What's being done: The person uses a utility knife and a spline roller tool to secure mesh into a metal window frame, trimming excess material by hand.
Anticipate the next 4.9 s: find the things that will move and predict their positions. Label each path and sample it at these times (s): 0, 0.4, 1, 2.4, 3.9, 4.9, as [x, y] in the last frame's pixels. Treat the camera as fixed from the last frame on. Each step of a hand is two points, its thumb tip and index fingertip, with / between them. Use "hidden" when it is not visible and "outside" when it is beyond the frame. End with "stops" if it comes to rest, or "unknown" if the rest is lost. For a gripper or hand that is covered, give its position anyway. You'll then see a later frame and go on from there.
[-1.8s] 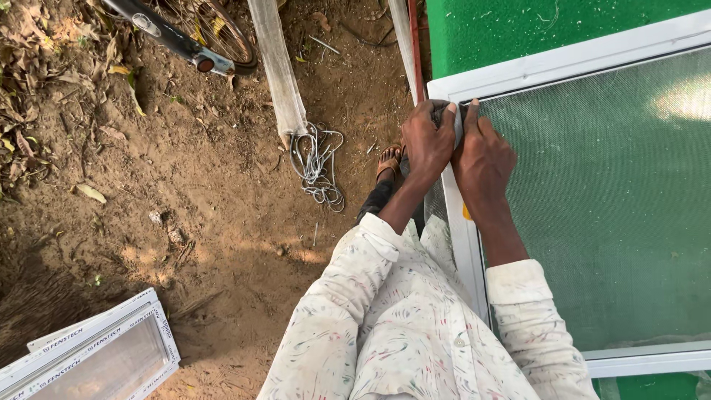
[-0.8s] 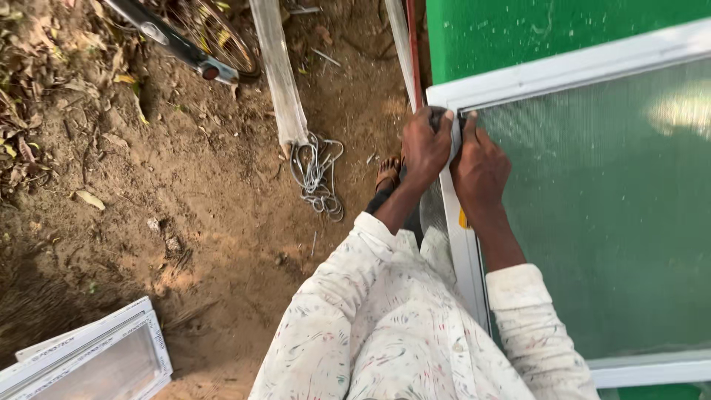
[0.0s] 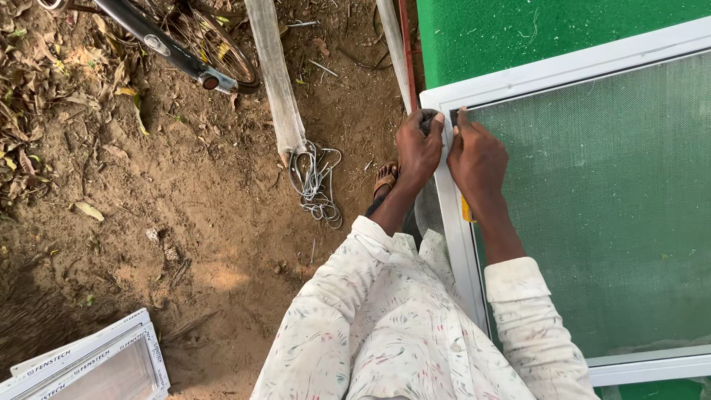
yellow utility knife: [464, 187] [455, 185] [462, 131] [498, 124] [499, 139] [490, 150]
long strip of excess mesh: [429, 194] [428, 193] [425, 191] [411, 99] [409, 80] [398, 75]
white window frame with mesh screen: [602, 213] [602, 213] [595, 205] [577, 171] stops
left hand: [440, 116]/[437, 117] [436, 115]/[436, 115] [447, 125]/[418, 116] [401, 59]/[391, 65] [428, 68]/[421, 79] [417, 65]/[411, 79]
right hand: [457, 132]/[462, 109] [454, 133]/[467, 105] [468, 136]/[466, 115] [476, 90]/[477, 81] [456, 92]/[456, 62] [450, 101]/[448, 79]

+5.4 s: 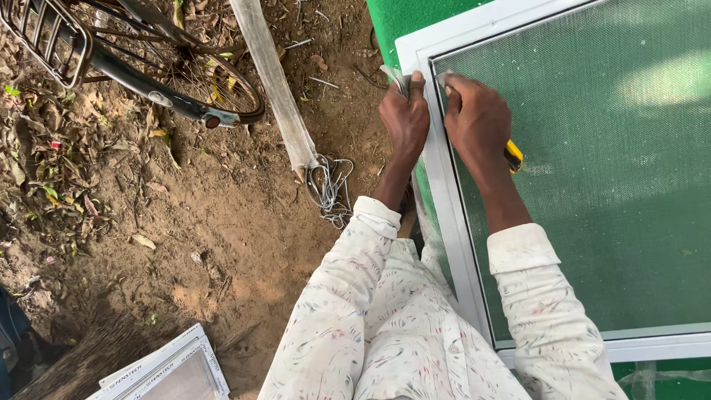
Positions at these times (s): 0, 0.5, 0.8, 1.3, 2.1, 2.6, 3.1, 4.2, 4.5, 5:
yellow utility knife: [502, 143] [500, 140] [507, 155] [515, 180] [506, 187] [520, 250] [530, 221] [515, 175] [522, 180] [502, 172]
long strip of excess mesh: [399, 82] [398, 79] [396, 77] [409, 101] [402, 103] [404, 98] [409, 93] [401, 103] stops
left hand: [417, 76]/[419, 84] [418, 73]/[420, 86] [413, 71]/[420, 86] [449, 114]/[432, 123] [419, 100]/[425, 116] [419, 102]/[423, 115] [444, 105]/[428, 102] [420, 106]/[416, 109] [417, 109]/[411, 109] [424, 102]/[413, 110]
right hand: [449, 89]/[447, 74] [445, 86]/[442, 77] [453, 103]/[447, 94] [474, 125]/[469, 112] [459, 133]/[456, 122] [472, 202]/[465, 182] [486, 164]/[485, 162] [462, 124]/[459, 127] [472, 128]/[467, 120] [462, 112]/[458, 101]

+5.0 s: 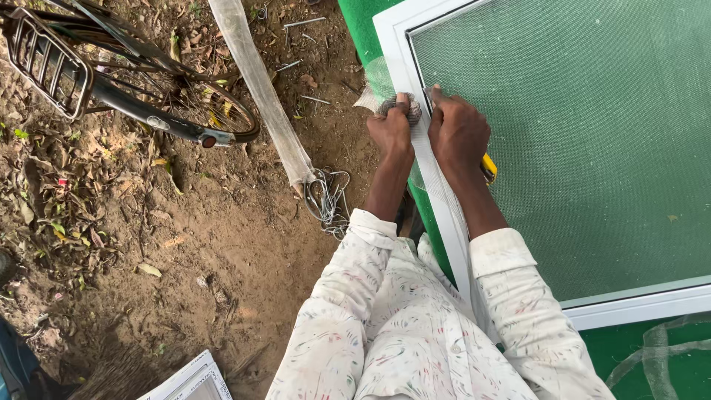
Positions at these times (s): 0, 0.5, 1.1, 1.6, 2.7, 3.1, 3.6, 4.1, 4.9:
yellow utility knife: [482, 158] [477, 161] [508, 173] [494, 188] [502, 183] [485, 197] [525, 202] [552, 230] [581, 183]
long strip of excess mesh: [382, 98] [381, 99] [401, 133] [390, 129] [391, 106] [387, 107] [451, 191] [464, 170] [445, 126]
left hand: [402, 99]/[393, 108] [402, 96]/[404, 103] [433, 137]/[420, 128] [426, 137]/[427, 132] [415, 116]/[423, 117] [407, 113]/[414, 122] [482, 197]/[477, 190] [477, 187]/[481, 171] [476, 116]/[480, 117]
right hand: [436, 103]/[431, 93] [433, 102]/[431, 97] [457, 119]/[454, 107] [456, 133]/[455, 122] [449, 132]/[446, 124] [444, 143]/[444, 123] [512, 194]/[517, 177] [548, 224]/[552, 205] [527, 130]/[525, 126]

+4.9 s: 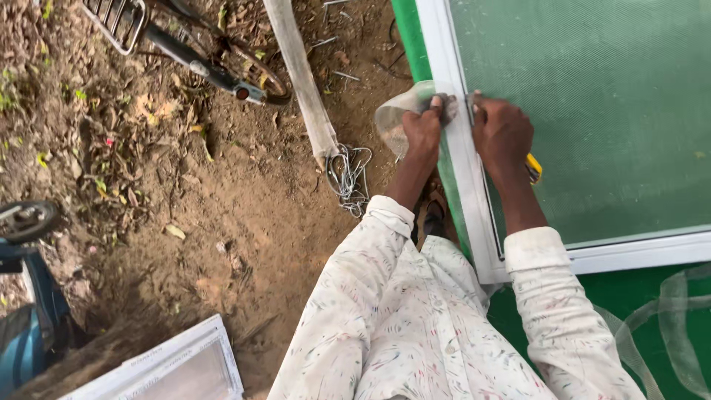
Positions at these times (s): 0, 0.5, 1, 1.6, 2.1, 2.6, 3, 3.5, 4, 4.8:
yellow utility knife: [524, 158] [531, 164] [546, 245] [539, 234] [529, 225] [519, 183] [517, 190] [539, 243] [533, 222] [529, 217]
long strip of excess mesh: [411, 106] [416, 98] [413, 107] [433, 116] [420, 105] [409, 103] [409, 97] [411, 100] [429, 111] [426, 107]
left hand: [439, 97]/[444, 99] [438, 92]/[444, 95] [434, 107]/[430, 111] [456, 139]/[463, 138] [461, 123]/[454, 129] [437, 119]/[444, 117] [436, 112]/[440, 113] [436, 116]/[438, 117] [473, 153]/[455, 152] [458, 145]/[454, 151]
right hand: [477, 105]/[477, 103] [480, 110]/[477, 108] [500, 199]/[492, 179] [497, 182]/[492, 174] [489, 169]/[485, 161] [475, 129]/[473, 120] [475, 135]/[472, 129] [488, 192]/[482, 182] [496, 160]/[496, 152] [484, 160]/[482, 152]

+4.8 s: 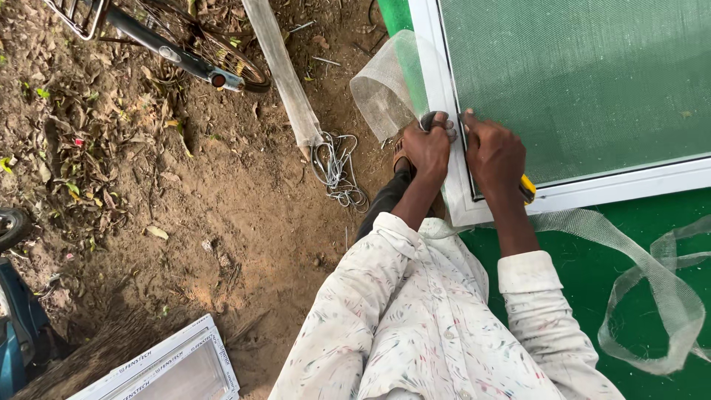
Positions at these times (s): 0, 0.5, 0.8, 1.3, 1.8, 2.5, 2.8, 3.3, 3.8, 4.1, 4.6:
yellow utility knife: [520, 179] [531, 208] [542, 229] [546, 229] [551, 231] [536, 228] [540, 241] [559, 263] [543, 247] [548, 265] [532, 217]
long strip of excess mesh: [404, 80] [394, 84] [404, 87] [425, 95] [414, 96] [410, 101] [413, 102] [419, 106] [417, 109] [412, 104] [415, 110]
left hand: [441, 116]/[439, 122] [429, 114]/[434, 120] [441, 133]/[446, 130] [466, 160]/[463, 159] [459, 161]/[460, 161] [454, 161]/[456, 163] [448, 159]/[449, 160] [470, 182]/[461, 179] [460, 179]/[458, 181] [451, 176]/[450, 177] [471, 199]/[457, 193]
right hand: [469, 126]/[466, 119] [477, 162]/[469, 154] [489, 178]/[484, 169] [501, 175]/[499, 163] [498, 178]/[498, 166] [486, 179]/[483, 163] [488, 191]/[481, 179] [509, 211]/[502, 192] [489, 199]/[486, 179] [493, 214]/[484, 199] [519, 213]/[523, 210]

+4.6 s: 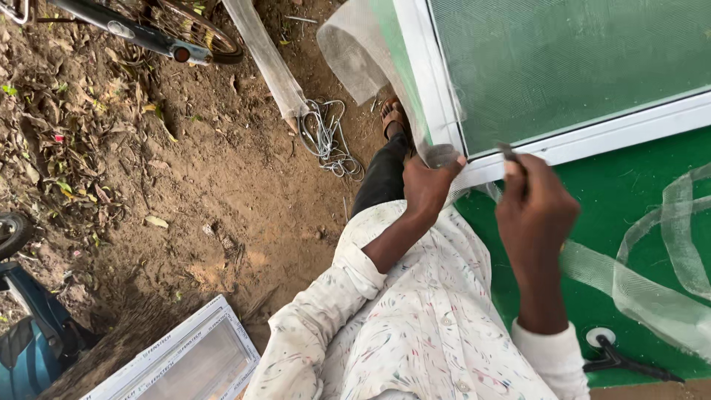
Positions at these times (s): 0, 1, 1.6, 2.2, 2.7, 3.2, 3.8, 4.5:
yellow utility knife: [520, 169] [488, 235] [483, 232] [472, 214] [464, 229] [464, 229] [469, 236] [474, 230]
long strip of excess mesh: [394, 67] [396, 71] [419, 78] [410, 81] [411, 83] [410, 83] [392, 82] [430, 86]
left hand: [461, 157]/[447, 153] [447, 157]/[447, 157] [460, 163]/[451, 163] [452, 162]/[447, 167] [451, 165]/[447, 170] [449, 163]/[446, 168] [440, 165]/[440, 169] [462, 157]/[451, 164]
right hand: [506, 166]/[510, 163] [471, 163]/[477, 172] [472, 178]/[480, 182] [467, 174]/[470, 167] [465, 182]/[465, 171] [464, 182]/[465, 167] [467, 186]/[471, 171] [470, 179]/[474, 164]

